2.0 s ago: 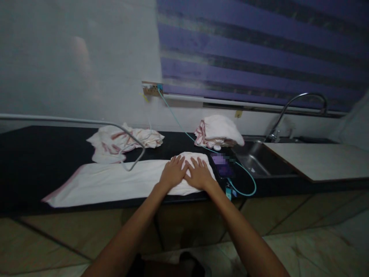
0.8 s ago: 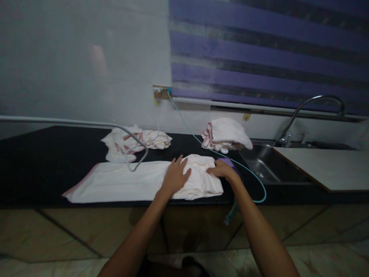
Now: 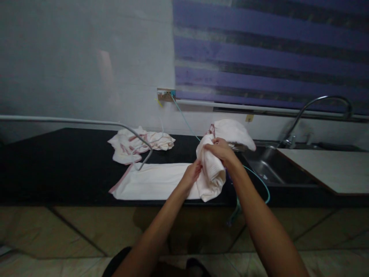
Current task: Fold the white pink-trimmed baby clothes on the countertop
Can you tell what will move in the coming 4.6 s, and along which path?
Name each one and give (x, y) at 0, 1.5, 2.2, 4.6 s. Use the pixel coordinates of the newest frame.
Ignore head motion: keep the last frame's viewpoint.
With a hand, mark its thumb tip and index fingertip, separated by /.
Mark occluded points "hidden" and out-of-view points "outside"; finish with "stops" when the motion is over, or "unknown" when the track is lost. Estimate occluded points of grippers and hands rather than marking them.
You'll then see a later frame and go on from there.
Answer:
white pink-trimmed baby pants: (187, 177) (175, 185) (190, 196) (190, 175)
left hand: (199, 161)/(204, 164) (170, 214)/(178, 192) (156, 238)/(189, 222) (181, 162)/(176, 161)

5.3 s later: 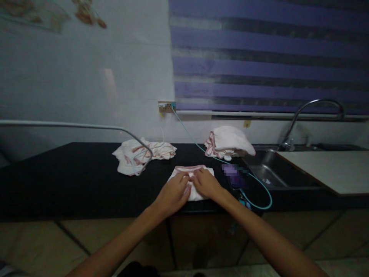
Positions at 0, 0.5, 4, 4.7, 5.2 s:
white pink-trimmed baby pants: (191, 182) (189, 182) (228, 133) stops
white pink-trimmed baby wrap shirt: (159, 151) (159, 151) (159, 151) (160, 149) (176, 156)
white pink-trimmed long-sleeved baby garment: (131, 156) (131, 156) (131, 156) (133, 154) (143, 159)
left hand: (189, 188)/(194, 182) (170, 200)/(179, 190) unknown
right hand: (192, 178)/(193, 176) (191, 180)/(194, 171) (192, 161)/(193, 160) (193, 165)/(193, 162) (191, 164)/(187, 157)

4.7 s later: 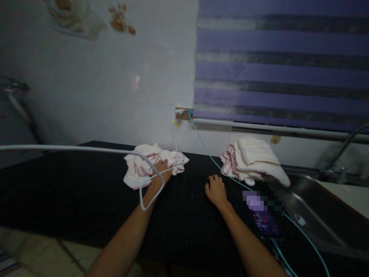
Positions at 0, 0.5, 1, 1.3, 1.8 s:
white pink-trimmed baby wrap shirt: (172, 161) (189, 174) (199, 179) (198, 180) (196, 199)
white pink-trimmed long-sleeved baby garment: (143, 165) (150, 181) (130, 171) (132, 174) (132, 174)
left hand: (171, 167)/(169, 165) (204, 183)/(205, 171) (166, 168)/(163, 168) (195, 179)/(189, 180) (198, 177)/(201, 177)
right hand: (207, 184)/(207, 180) (206, 185)/(201, 175) (221, 176)/(219, 170) (213, 181)/(213, 168) (217, 174)/(212, 170)

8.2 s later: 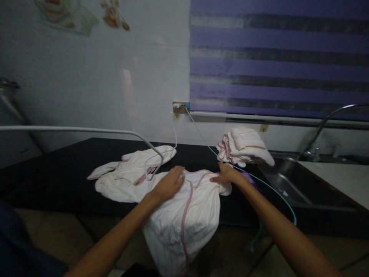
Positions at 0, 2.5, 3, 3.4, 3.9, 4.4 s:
white pink-trimmed baby wrap shirt: (186, 212) (195, 198) (196, 197) (196, 197) (196, 196) (193, 199)
left hand: (185, 177)/(186, 170) (211, 172)/(206, 165) (210, 168)/(205, 162) (211, 167)/(205, 161) (212, 176)/(207, 171) (204, 172)/(205, 170)
right hand: (211, 181)/(215, 168) (301, 169)/(304, 167) (304, 162)/(302, 166) (303, 174)/(307, 175) (229, 206)/(234, 199) (216, 185)/(216, 187)

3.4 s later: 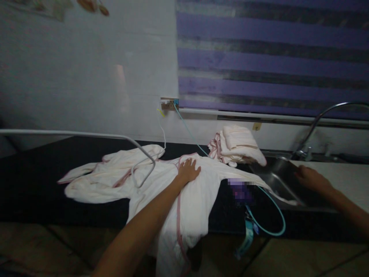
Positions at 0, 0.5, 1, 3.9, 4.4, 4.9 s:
white pink-trimmed baby wrap shirt: (183, 200) (181, 199) (176, 204) (178, 208) stops
left hand: (199, 168)/(195, 161) (199, 177)/(196, 171) (190, 174)/(193, 171) (112, 204)/(109, 219) unknown
right hand: (293, 174)/(297, 176) (214, 211)/(220, 202) (202, 188)/(201, 191) (169, 185)/(167, 183) (152, 191)/(150, 186) (152, 192)/(151, 185)

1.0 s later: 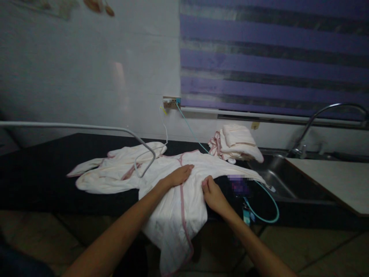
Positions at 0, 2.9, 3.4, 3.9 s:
left hand: (192, 169)/(195, 167) (122, 195)/(119, 208) unknown
right hand: (203, 181)/(203, 184) (173, 178)/(171, 177) (157, 185)/(155, 180) (157, 185)/(155, 179)

